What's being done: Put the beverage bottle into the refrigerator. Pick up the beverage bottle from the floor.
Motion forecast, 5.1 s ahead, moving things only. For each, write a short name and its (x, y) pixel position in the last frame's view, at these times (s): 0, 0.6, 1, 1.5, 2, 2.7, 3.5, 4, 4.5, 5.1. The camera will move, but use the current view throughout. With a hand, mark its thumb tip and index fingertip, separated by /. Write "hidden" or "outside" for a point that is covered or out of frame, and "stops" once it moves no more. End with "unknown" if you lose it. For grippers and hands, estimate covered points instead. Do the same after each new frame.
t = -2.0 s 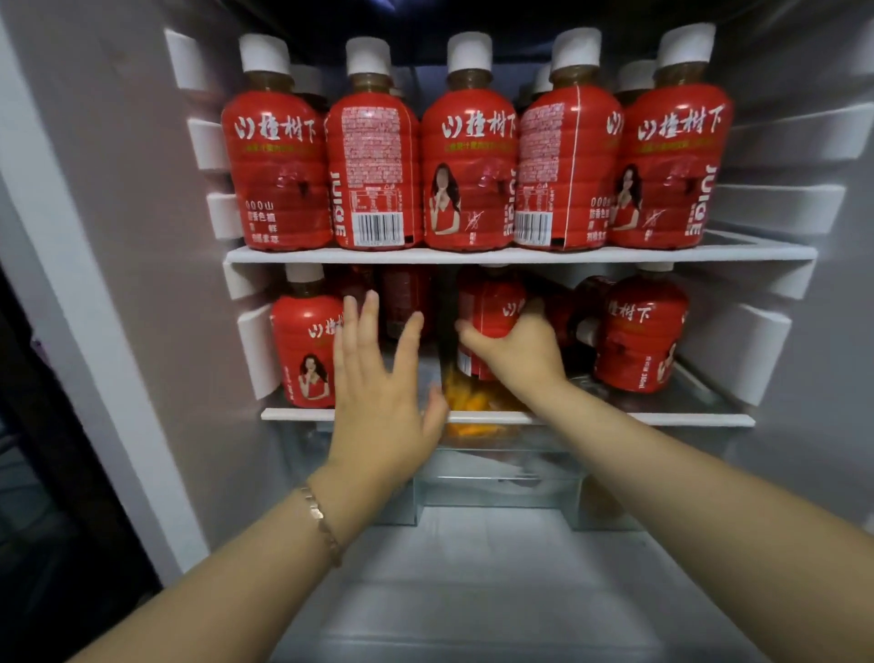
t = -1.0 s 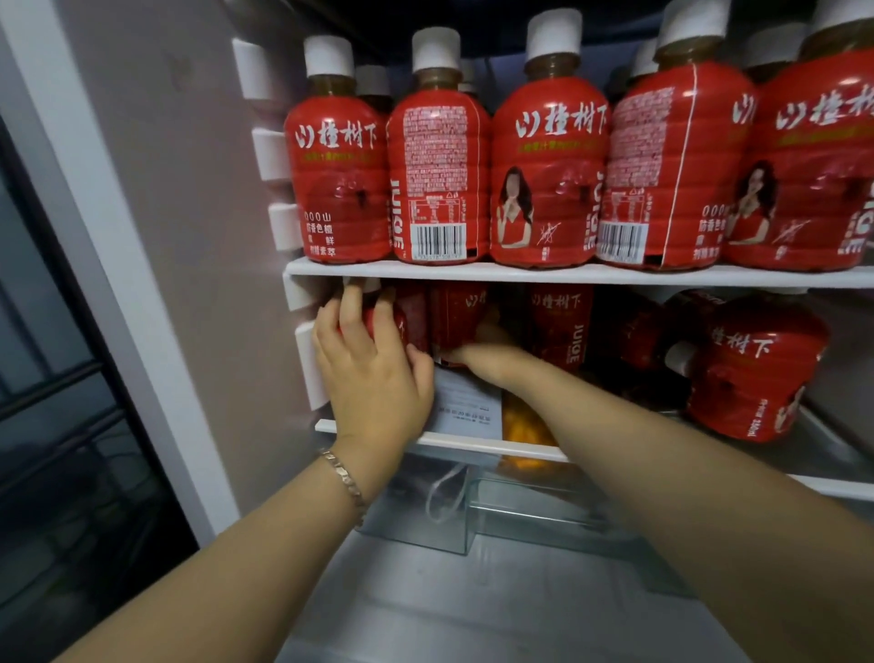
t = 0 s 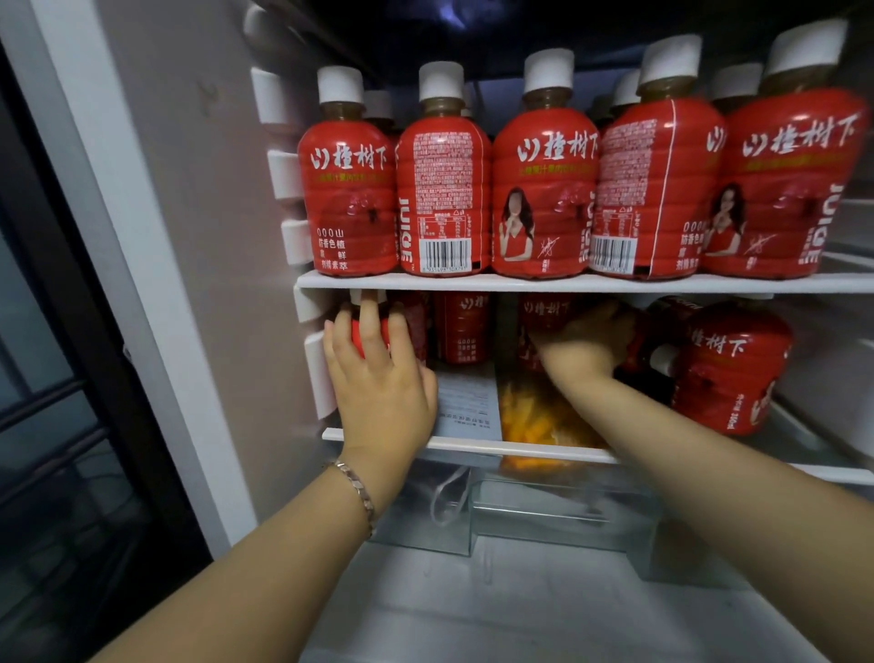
red juice bottle with white cap: (549, 327) (456, 340) stops
left hand: (407, 363)/(389, 319) (410, 364)/(392, 318) (407, 365)/(390, 316) outside outside outside outside outside outside outside
right hand: (522, 315)/(605, 287) (421, 336)/(491, 311) (440, 370)/(468, 359) outside unknown

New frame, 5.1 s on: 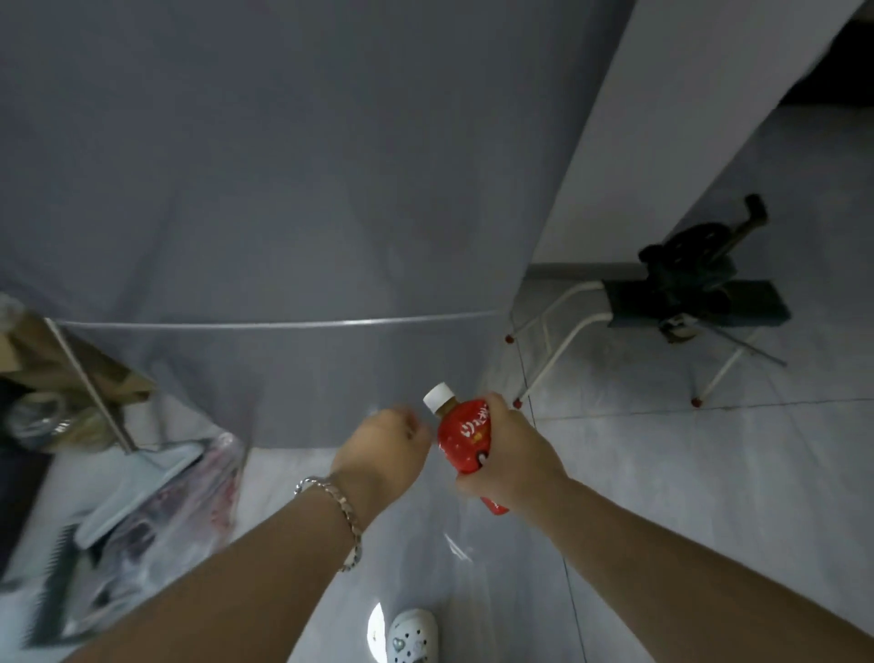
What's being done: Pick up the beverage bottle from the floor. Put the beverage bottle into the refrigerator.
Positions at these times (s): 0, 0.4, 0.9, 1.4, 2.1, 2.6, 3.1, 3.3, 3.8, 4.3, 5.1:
red juice bottle with white cap: (470, 444) (176, 123) hidden hidden hidden hidden hidden hidden hidden hidden hidden
left hand: (423, 419)/(418, 436) outside unknown
right hand: (449, 486)/(469, 399) outside unknown

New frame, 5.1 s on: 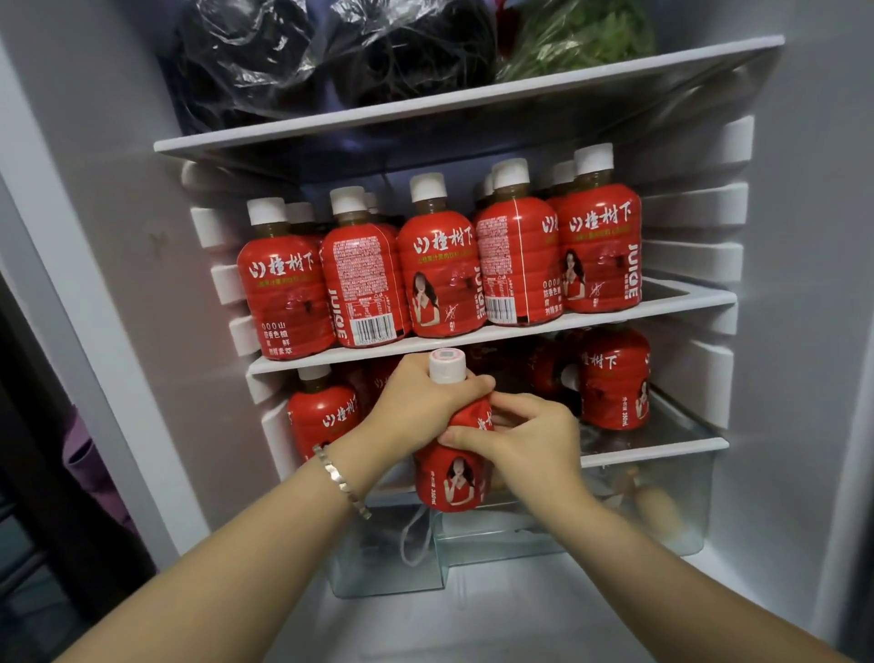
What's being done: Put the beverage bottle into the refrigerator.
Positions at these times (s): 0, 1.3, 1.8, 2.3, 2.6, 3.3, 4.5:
red juice bottle with white cap: (453, 440) (366, 428) (384, 405) stops
red juice bottle with white cap: (615, 379) (615, 379) (615, 379) (605, 372) (497, 387) (444, 383) (444, 383)
red juice bottle with white cap: (549, 369) (549, 369) (549, 369) (549, 369) (549, 369) (543, 373) (482, 402)
left hand: (491, 377)/(482, 393) (354, 427)/(341, 374) (414, 443)/(372, 384) (423, 444)/(418, 415) (425, 419)/(417, 396) (425, 419)/(417, 397) (421, 429)/(409, 386)
right hand: (435, 440)/(453, 405) (406, 360)/(415, 373) (452, 373)/(459, 381) (561, 380)/(628, 359) (469, 397)/(516, 362) (535, 386)/(565, 377) (473, 332)/(484, 340)

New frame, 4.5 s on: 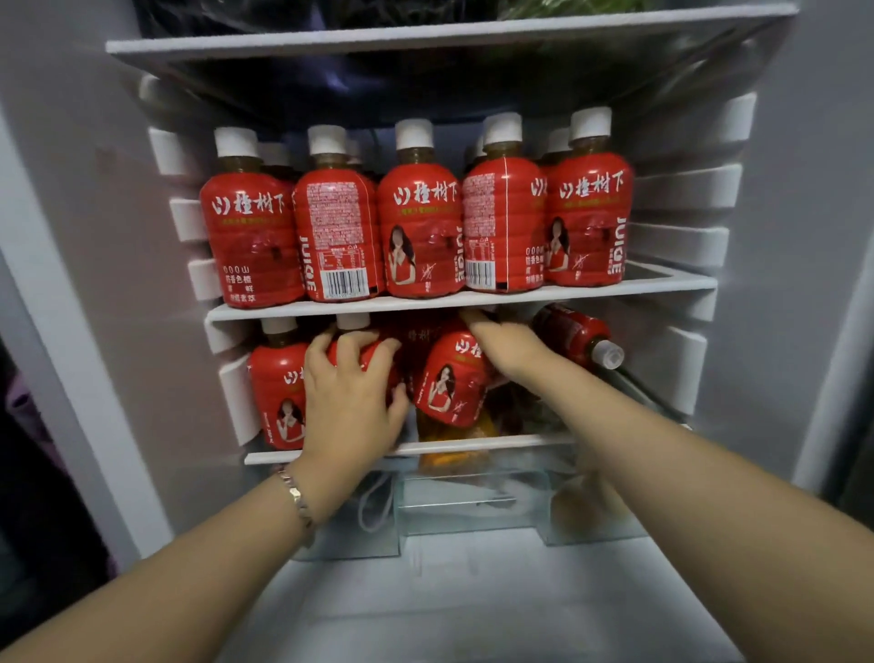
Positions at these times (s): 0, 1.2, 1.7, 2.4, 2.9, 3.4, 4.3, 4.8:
red juice bottle with white cap: (455, 373) (431, 370) (434, 369) (438, 364) (428, 349) hidden hidden hidden
red juice bottle with white cap: hidden (480, 326) (475, 334) (541, 363) (481, 375) (425, 353) stops
left hand: (389, 395)/(381, 350) (432, 358)/(416, 333) (434, 356)/(418, 331) (442, 380)/(428, 322) (406, 379)/(412, 339) (395, 382)/(387, 335) (396, 379)/(381, 344) (395, 380)/(380, 345)
right hand: (451, 299)/(462, 311) (484, 358)/(499, 310) (475, 346)/(484, 330) (541, 308)/(558, 297) (462, 326)/(472, 319) (402, 364)/(419, 353) (471, 380)/(468, 371) (473, 354)/(472, 310)

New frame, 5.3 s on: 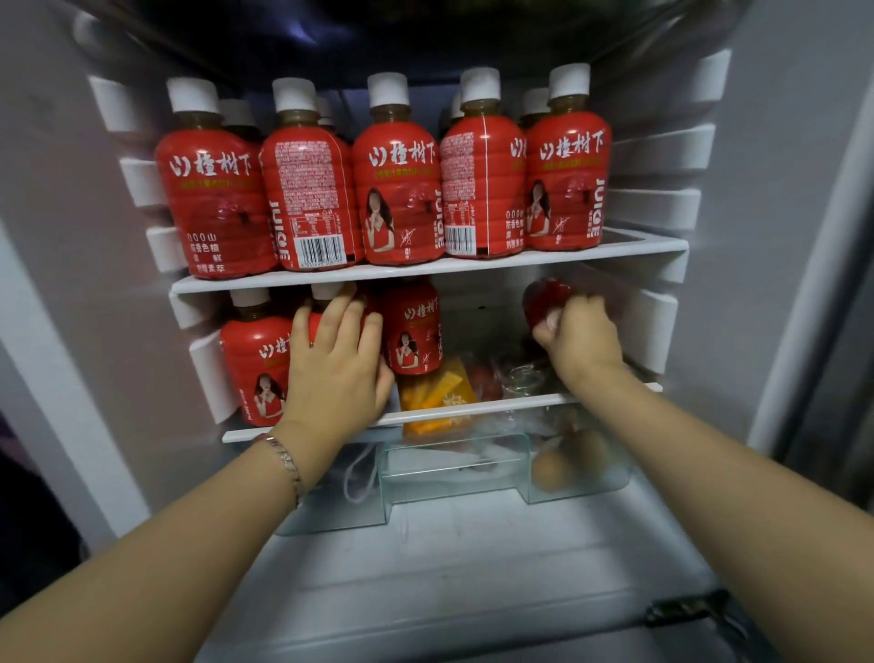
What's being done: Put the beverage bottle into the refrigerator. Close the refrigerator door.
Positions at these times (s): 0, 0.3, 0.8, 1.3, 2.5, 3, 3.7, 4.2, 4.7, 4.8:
red juice bottle with white cap: (549, 309) (512, 336) (440, 364) (443, 358) (427, 352) (412, 347) stops
left hand: (378, 355)/(361, 319) (379, 356)/(363, 320) (378, 366)/(367, 330) (376, 365)/(392, 325) (365, 345)/(358, 309) (355, 340)/(338, 295) (335, 379)/(312, 301) outside unknown
right hand: (543, 323)/(568, 309) (566, 273)/(555, 267) (490, 320)/(480, 311) (426, 325)/(471, 312) (396, 332)/(413, 289) (383, 384)/(446, 292) (415, 440)/(435, 384) outside unknown

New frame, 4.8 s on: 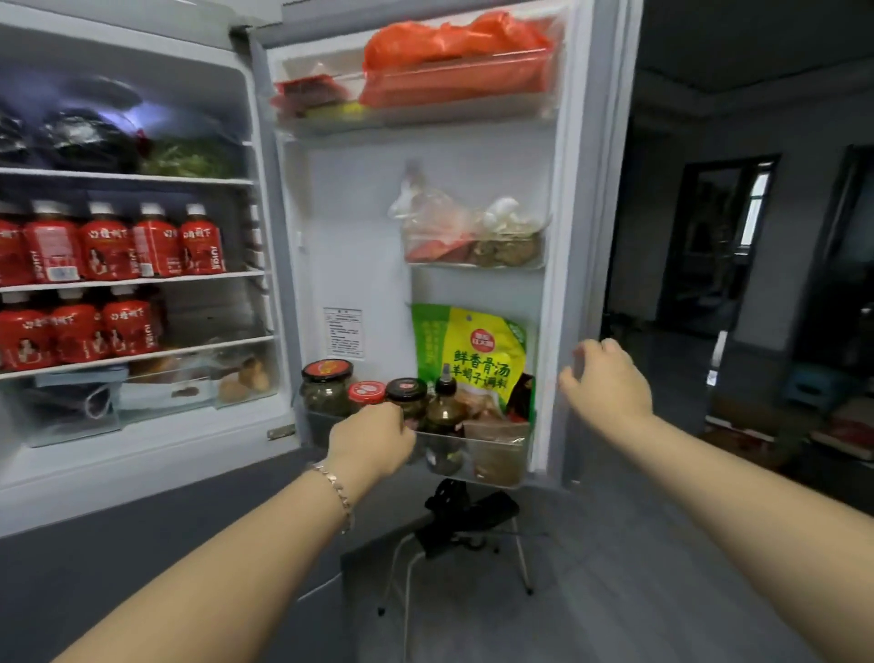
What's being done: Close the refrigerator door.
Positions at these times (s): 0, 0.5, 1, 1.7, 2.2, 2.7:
gray refrigerator door: (444, 243) (428, 252) (416, 281) (207, 294) (193, 278) (184, 261)
left hand: (405, 422)/(398, 429) (437, 413)/(432, 428) (347, 443)/(344, 473) outside outside outside
right hand: (569, 362)/(578, 348) (567, 361)/(600, 324) (559, 385)/(573, 355) outside outside outside

